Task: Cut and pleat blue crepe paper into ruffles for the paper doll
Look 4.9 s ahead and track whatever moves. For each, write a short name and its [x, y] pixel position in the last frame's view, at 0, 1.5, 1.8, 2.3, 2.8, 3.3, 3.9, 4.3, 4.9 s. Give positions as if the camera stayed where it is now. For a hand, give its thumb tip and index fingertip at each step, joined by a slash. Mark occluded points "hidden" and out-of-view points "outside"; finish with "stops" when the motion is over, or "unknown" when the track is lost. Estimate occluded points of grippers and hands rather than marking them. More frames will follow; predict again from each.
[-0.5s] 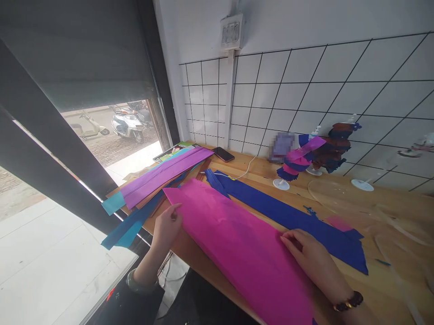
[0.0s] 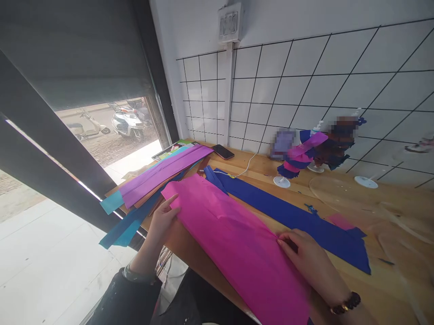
pink crepe paper sheet: [234, 242] [234, 218] [233, 219] [233, 219] [231, 218] [231, 219] [232, 219] [229, 220] [228, 219]
narrow blue crepe paper strip: hidden [265, 293] [258, 286] stops
left hand: [182, 207]/[178, 194] [215, 168]/[213, 156] [241, 192]/[245, 187] [245, 192]/[247, 190] [242, 187]/[243, 192] [243, 187]/[243, 185] [242, 187]/[242, 181] [246, 185]/[239, 177] [228, 173]/[225, 176]
right hand: [281, 242]/[279, 245] [274, 242]/[264, 233] [274, 241]/[269, 224] [268, 247]/[261, 230] [267, 247]/[259, 229] [268, 249]/[258, 230] [265, 249]/[259, 229] [262, 258]/[250, 236] [260, 263]/[245, 245]

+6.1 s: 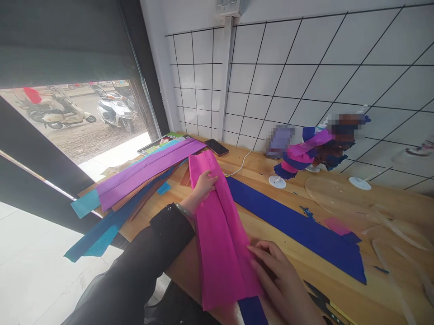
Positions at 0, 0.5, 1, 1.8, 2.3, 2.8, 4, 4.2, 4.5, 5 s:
left hand: [221, 176]/[217, 172] [221, 176]/[217, 172] [221, 179]/[216, 171] [225, 181]/[219, 172] [226, 183]/[221, 172] [227, 181]/[224, 176] [230, 186]/[225, 177] stops
right hand: [255, 264]/[245, 247] [251, 268]/[240, 256] [255, 263]/[246, 240] [252, 266]/[245, 240] [254, 262]/[247, 238] [253, 262]/[247, 238] [258, 257]/[251, 239] [260, 256]/[252, 240] [253, 259]/[245, 239] [252, 253]/[244, 239]

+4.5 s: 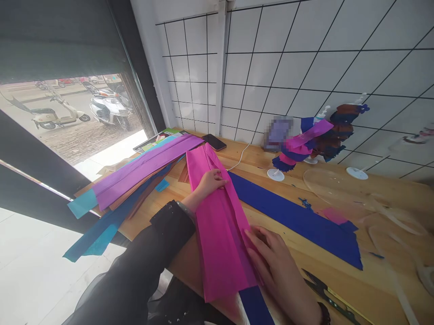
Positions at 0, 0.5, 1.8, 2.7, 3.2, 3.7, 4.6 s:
left hand: [229, 181]/[224, 172] [228, 181]/[222, 171] [228, 181]/[224, 173] [229, 175]/[227, 179] stops
right hand: [253, 251]/[245, 232] [252, 246]/[243, 232] [269, 266]/[259, 247] [281, 275]/[261, 250] [278, 273]/[261, 249] [278, 274]/[261, 251] [276, 273]/[263, 253]

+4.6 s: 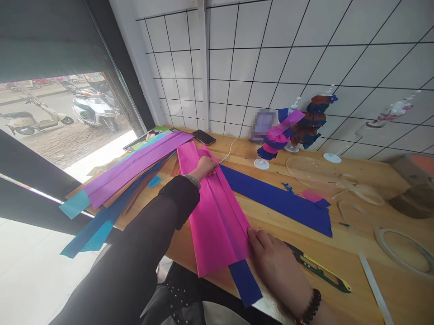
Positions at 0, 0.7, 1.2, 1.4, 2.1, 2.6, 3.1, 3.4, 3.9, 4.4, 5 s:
left hand: [220, 164]/[216, 168] [222, 166]/[218, 167] [221, 166]/[216, 160] [220, 164]/[212, 156] [231, 186]/[225, 170] [232, 195]/[226, 171] [232, 196]/[226, 171] [235, 197]/[228, 171] [237, 199]/[232, 172] [242, 207]/[236, 178] unknown
right hand: [261, 247]/[249, 232] [262, 250]/[251, 235] [264, 251]/[251, 238] [266, 253]/[251, 238] [261, 252]/[249, 238] [277, 269]/[256, 249] [245, 264]/[239, 232] [257, 278]/[250, 243] [257, 254]/[255, 236] [267, 258]/[255, 244] [248, 256]/[242, 227]

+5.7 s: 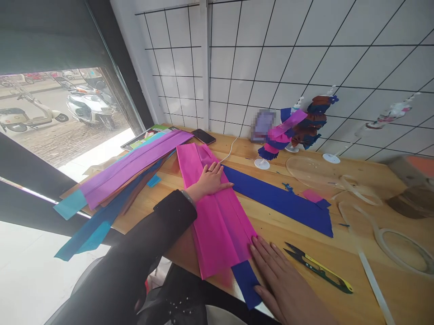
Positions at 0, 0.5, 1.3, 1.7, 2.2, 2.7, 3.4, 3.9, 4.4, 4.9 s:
narrow blue crepe paper strip: [248, 284] [248, 284] [248, 284] [248, 284] [248, 284] [248, 284] [248, 284] [248, 284] [245, 280] [277, 257]
yellow and black thread snips: [317, 267] [317, 267] [317, 267] [317, 267] [317, 267] [317, 267] [305, 260] [318, 264] [269, 292] [299, 262]
left hand: [233, 184]/[224, 167] [235, 187]/[223, 167] [254, 223]/[237, 189] [250, 214]/[237, 189] [255, 221]/[247, 187] [242, 201]/[235, 185] [242, 204]/[236, 188] [236, 217]/[246, 211] [241, 219]/[247, 202] [251, 217]/[257, 202]
right hand: [257, 283]/[248, 250] [257, 283]/[248, 250] [265, 279]/[256, 251] [255, 286]/[247, 254] [256, 289]/[249, 257] [257, 291]/[248, 260] [324, 286]/[306, 258] [326, 278]/[314, 256] [266, 294]/[259, 275] [294, 262]/[286, 256]

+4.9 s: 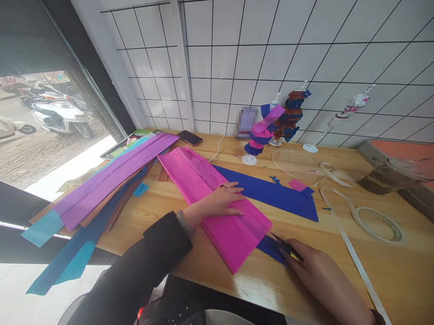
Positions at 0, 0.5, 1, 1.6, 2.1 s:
yellow and black thread snips: [292, 251] [296, 219] [294, 219] [288, 219] [295, 220]
left hand: [243, 214]/[248, 198] [247, 209]/[249, 213] [248, 208]/[253, 211] [253, 208]/[256, 211] [254, 206]/[257, 210]
right hand: [287, 252]/[279, 247] [293, 220]/[288, 217] [288, 220]/[286, 214] [284, 224]/[283, 215] [289, 226]/[287, 215]

